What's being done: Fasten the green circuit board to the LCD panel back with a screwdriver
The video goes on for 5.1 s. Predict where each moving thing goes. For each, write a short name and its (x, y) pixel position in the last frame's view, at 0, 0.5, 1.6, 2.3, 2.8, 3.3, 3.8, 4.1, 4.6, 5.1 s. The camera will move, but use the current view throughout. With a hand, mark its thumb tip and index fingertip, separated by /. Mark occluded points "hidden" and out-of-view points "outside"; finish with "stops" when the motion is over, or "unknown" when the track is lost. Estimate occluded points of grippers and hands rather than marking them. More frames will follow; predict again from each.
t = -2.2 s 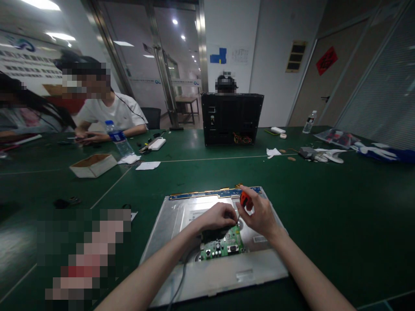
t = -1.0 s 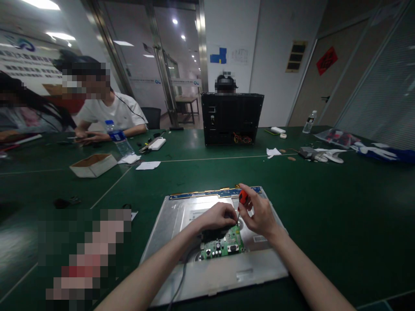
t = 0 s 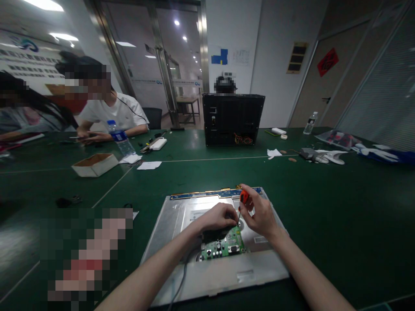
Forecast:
right hand: (242, 205)/(241, 187) (241, 204)/(241, 187) (242, 204)/(242, 187) (242, 204)/(241, 186) (241, 204)/(241, 189) (242, 205)/(241, 188) (243, 202)/(239, 191) (235, 197)/(240, 196) (238, 204)/(238, 202) (241, 207)/(237, 202)

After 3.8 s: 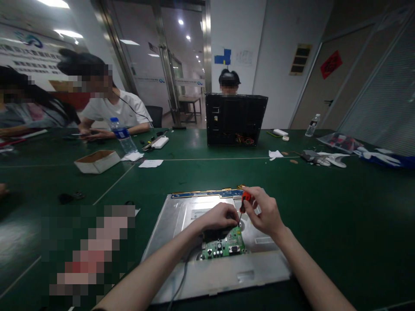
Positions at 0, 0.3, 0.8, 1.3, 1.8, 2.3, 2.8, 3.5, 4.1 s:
right hand: (245, 202)/(241, 190) (236, 197)/(242, 196) (240, 204)/(240, 201) (243, 206)/(239, 202) (247, 210)/(242, 201) (243, 206)/(240, 198) (242, 203)/(240, 198) (242, 208)/(238, 200) (243, 207)/(237, 198)

